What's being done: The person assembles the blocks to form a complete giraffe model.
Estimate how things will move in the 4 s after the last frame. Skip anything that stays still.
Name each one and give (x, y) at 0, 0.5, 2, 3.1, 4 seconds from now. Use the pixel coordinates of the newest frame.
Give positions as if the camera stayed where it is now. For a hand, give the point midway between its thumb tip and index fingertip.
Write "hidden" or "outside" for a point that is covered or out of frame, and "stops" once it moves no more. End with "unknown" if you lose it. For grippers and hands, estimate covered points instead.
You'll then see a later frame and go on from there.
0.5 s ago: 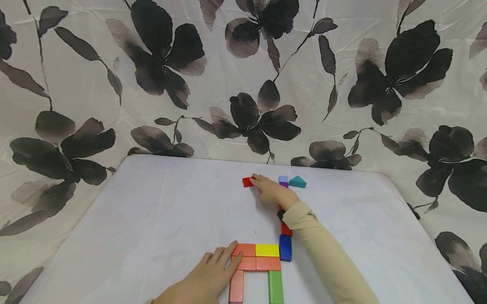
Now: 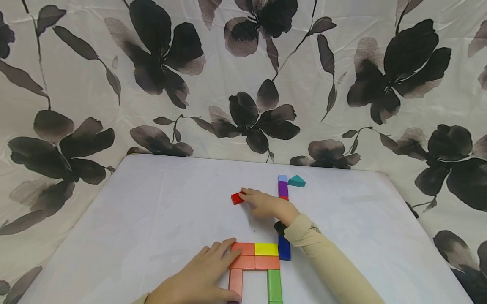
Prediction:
red rectangular block: (240, 198) (238, 206) (220, 216) (216, 251) (218, 251)
left hand: (236, 269) (227, 215) (210, 218) (206, 253) (208, 253)
right hand: (238, 201) (238, 208) (266, 278) unknown

